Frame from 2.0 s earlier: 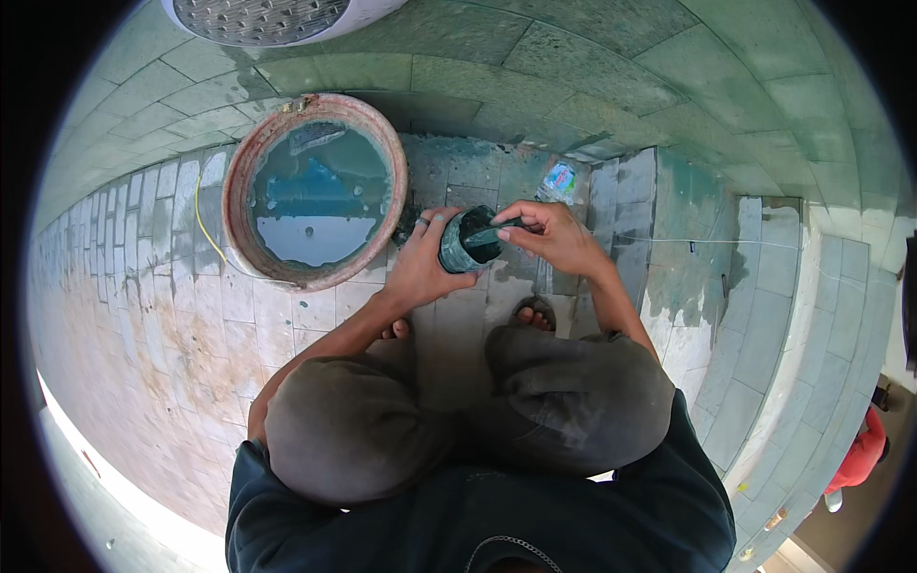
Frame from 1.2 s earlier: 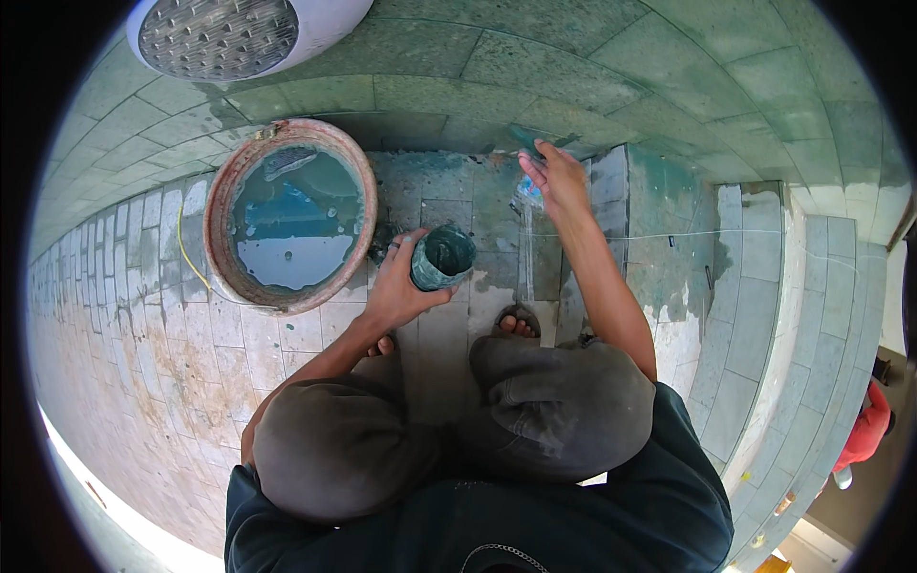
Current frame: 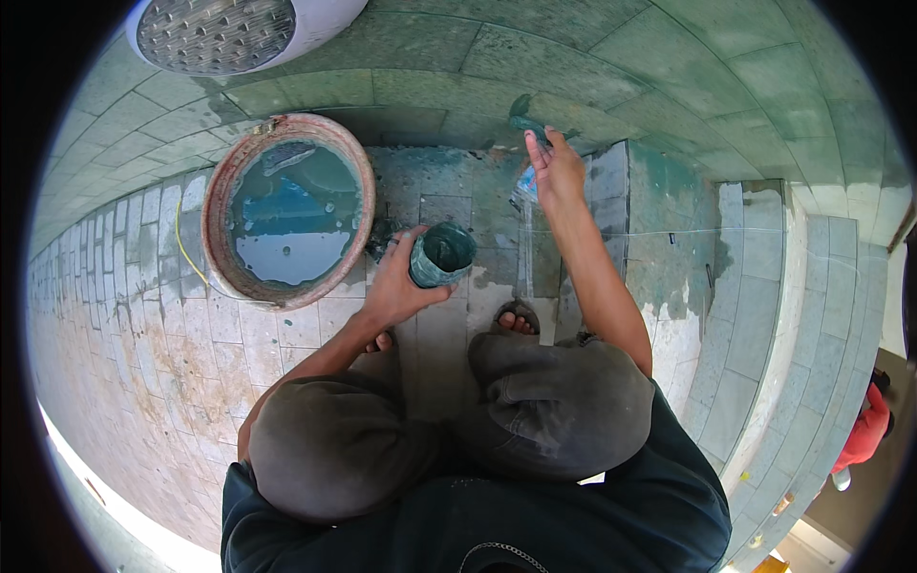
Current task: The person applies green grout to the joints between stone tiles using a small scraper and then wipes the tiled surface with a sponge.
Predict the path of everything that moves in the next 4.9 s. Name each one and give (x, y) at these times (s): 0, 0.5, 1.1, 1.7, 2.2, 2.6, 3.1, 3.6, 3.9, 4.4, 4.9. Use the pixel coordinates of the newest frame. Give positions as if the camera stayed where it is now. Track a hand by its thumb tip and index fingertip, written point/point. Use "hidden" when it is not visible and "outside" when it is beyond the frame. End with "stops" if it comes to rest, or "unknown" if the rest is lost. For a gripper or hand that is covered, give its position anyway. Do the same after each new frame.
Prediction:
small grout scraper: (533, 129) (531, 138) (525, 142) (498, 143) (538, 135) (521, 142) (519, 152) (527, 131) (528, 132) (519, 149) (477, 225)
right hand: (550, 127)/(545, 128) (544, 138)/(539, 137) (538, 141)/(532, 141) (505, 146)/(504, 144) (534, 151)/(545, 134) (521, 151)/(527, 132) (521, 143)/(516, 144) (537, 127)/(533, 128) (536, 130)/(533, 131) (527, 148)/(522, 151) (487, 236)/(489, 211)

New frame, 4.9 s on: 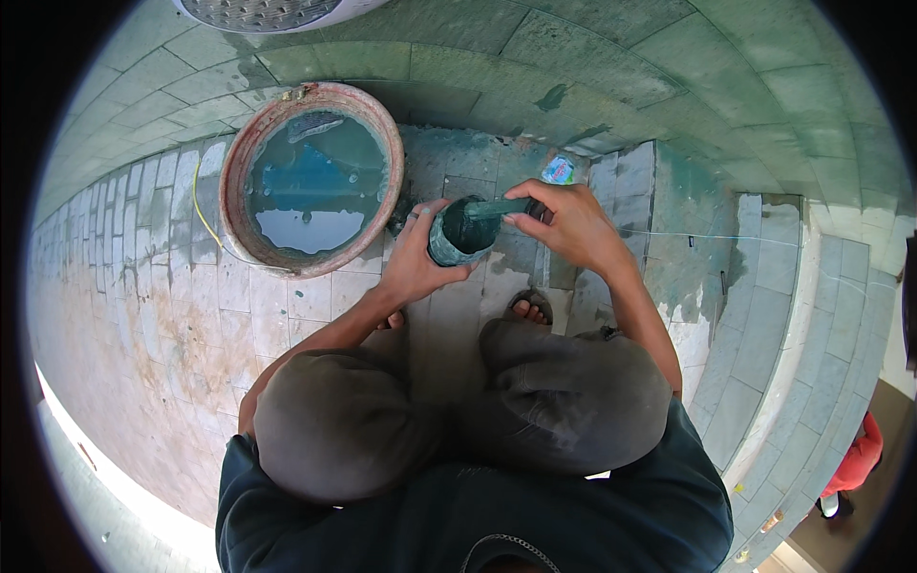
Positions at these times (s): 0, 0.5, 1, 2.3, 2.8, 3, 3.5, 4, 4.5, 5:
green grout-covered cup: (463, 232) (459, 240) (460, 233) (461, 234) (462, 233) (462, 232) (472, 213) (511, 225) (529, 246) (547, 232)
small grout scraper: (504, 208) (478, 237) (492, 212) (535, 59) (528, 92) (523, 90) (525, 193) (537, 220) (546, 240) (592, 227)
left hand: (470, 266)/(450, 204) (464, 275)/(455, 206) (468, 264)/(446, 202) (469, 266)/(446, 206) (469, 264)/(445, 205) (472, 266)/(446, 205) (477, 254)/(463, 181) (509, 262)/(516, 193) (527, 282)/(532, 214) (541, 268)/(545, 198)
right hand: (514, 219)/(518, 196) (478, 247)/(474, 229) (503, 214)/(500, 207) (549, 60)/(545, 68) (541, 89)/(538, 96) (533, 90)/(532, 95) (538, 215)/(534, 186) (533, 235)/(529, 211) (542, 254)/(540, 237) (607, 235)/(600, 218)

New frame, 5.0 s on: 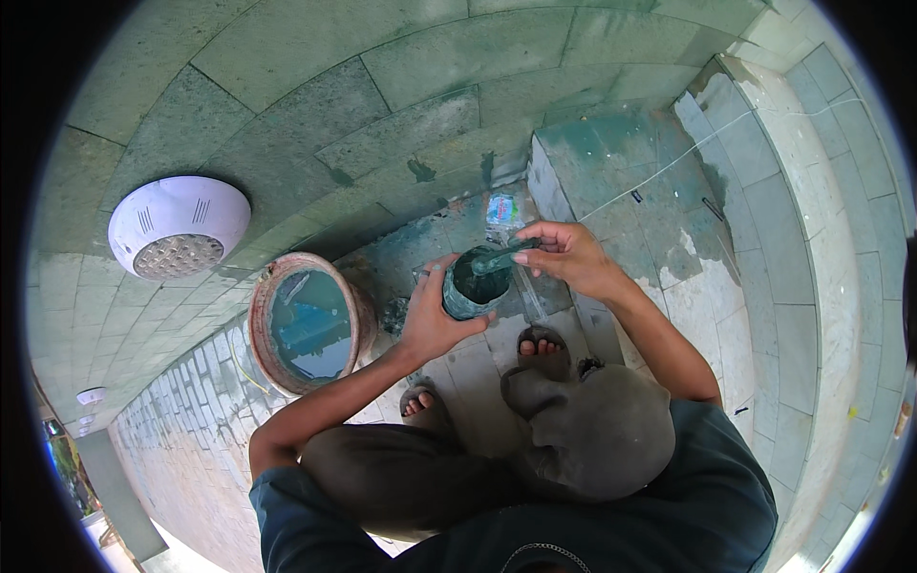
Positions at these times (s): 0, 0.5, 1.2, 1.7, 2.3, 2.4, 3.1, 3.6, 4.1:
green grout-covered cup: (476, 284) (474, 290) (486, 315) (494, 333) stops
small grout scraper: (504, 258) (565, 150) (577, 128) (571, 127) (569, 120) (563, 125) (562, 125) (561, 124) (573, 117)
right hand: (518, 258)/(512, 244) (583, 148)/(581, 140) (588, 126)/(591, 123) (579, 119)/(583, 121) (578, 111)/(580, 117) (575, 113)/(578, 119) (571, 111)/(576, 120) (571, 108)/(576, 117) (581, 101)/(585, 110)

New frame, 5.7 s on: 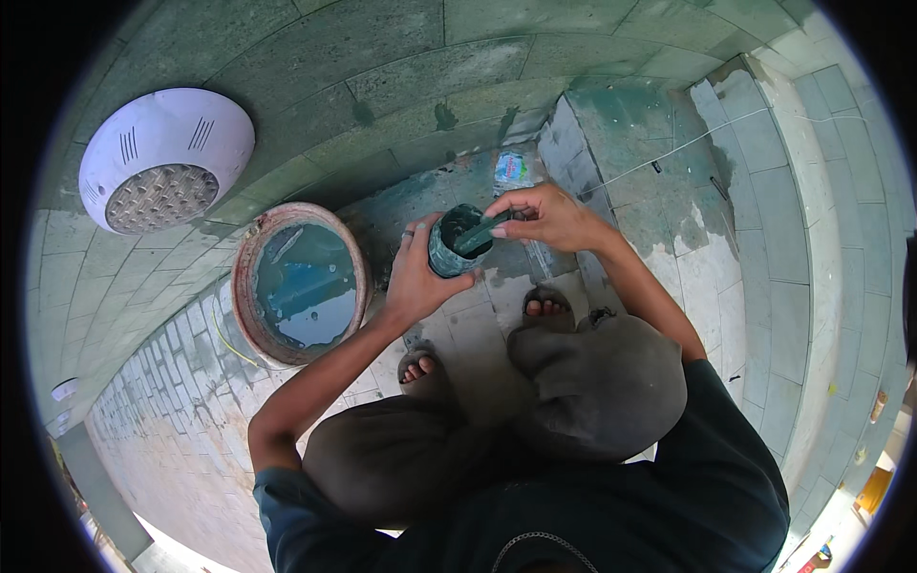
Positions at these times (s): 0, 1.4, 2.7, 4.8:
green grout-covered cup: (460, 241) (438, 284) (442, 287) (435, 290)
small grout scraper: (484, 231) (537, 126) stops
left hand: (476, 273)/(443, 215) (457, 314)/(421, 260) (462, 318)/(430, 263) (457, 320)/(427, 267)
right hand: (499, 235)/(489, 222) (530, 123)/(546, 124) (526, 133)/(537, 128) (519, 134)/(532, 125)

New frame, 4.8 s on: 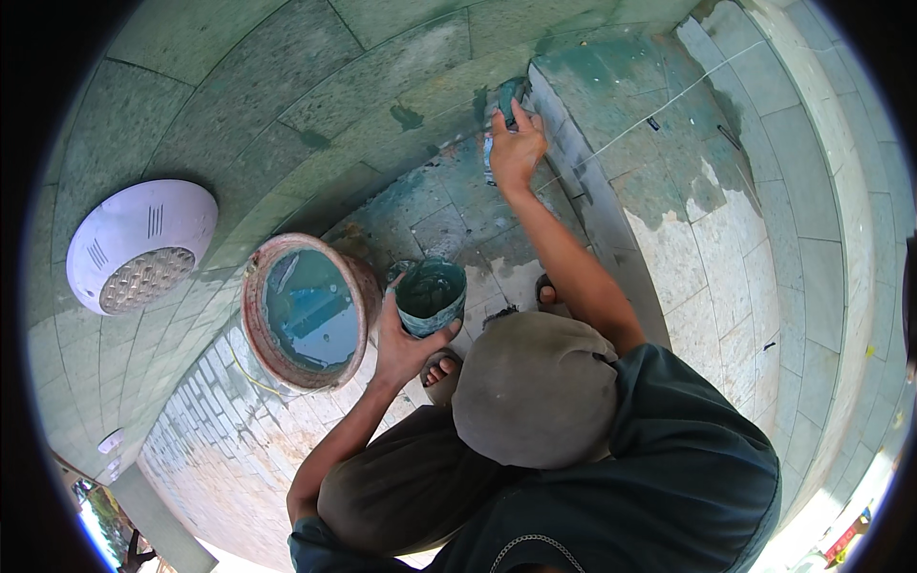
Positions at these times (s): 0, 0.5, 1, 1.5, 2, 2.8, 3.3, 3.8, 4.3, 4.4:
small grout scraper: (509, 105) (496, 116) (530, 100) (483, 122) (496, 115) (475, 115) (443, 142) (497, 107) stops
right hand: (496, 112)/(510, 100) (497, 130)/(505, 112) (521, 105)/(517, 106) (481, 123)/(474, 137) (495, 120)/(497, 128) (466, 124)/(470, 112) (454, 151)/(452, 141) (509, 106)/(509, 109) (502, 118)/(506, 122) (492, 121)/(496, 122)

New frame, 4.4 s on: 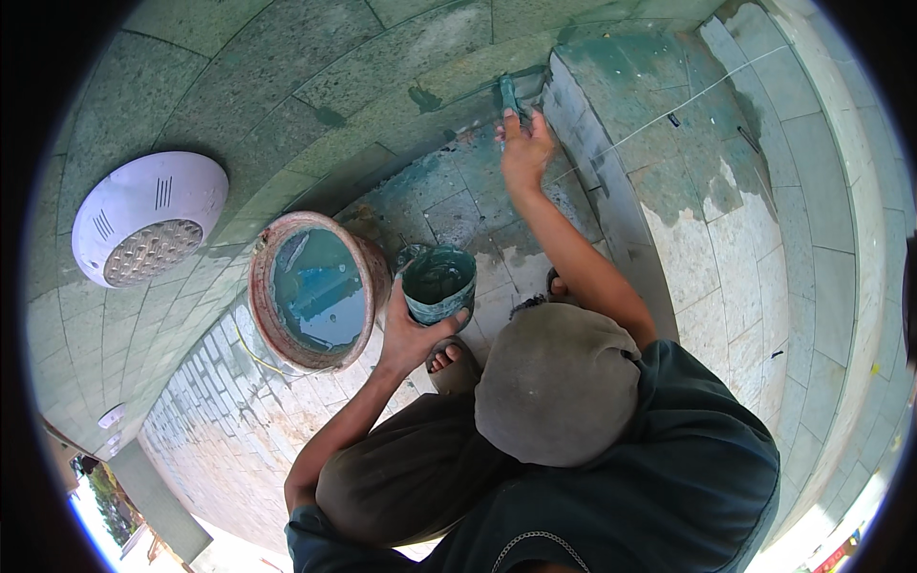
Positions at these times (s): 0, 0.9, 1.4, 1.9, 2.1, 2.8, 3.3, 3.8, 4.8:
small grout scraper: (510, 99) (502, 106) (505, 105) (456, 124) (448, 136) (436, 126) (443, 134) (484, 115) (409, 139)
right hand: (507, 109)/(511, 111) (495, 119)/(508, 118) (490, 115)/(506, 109) (446, 130)/(457, 117) (442, 148)/(450, 136) (426, 139)/(434, 129) (445, 148)/(450, 134) (472, 130)/(487, 120) (413, 147)/(426, 131)

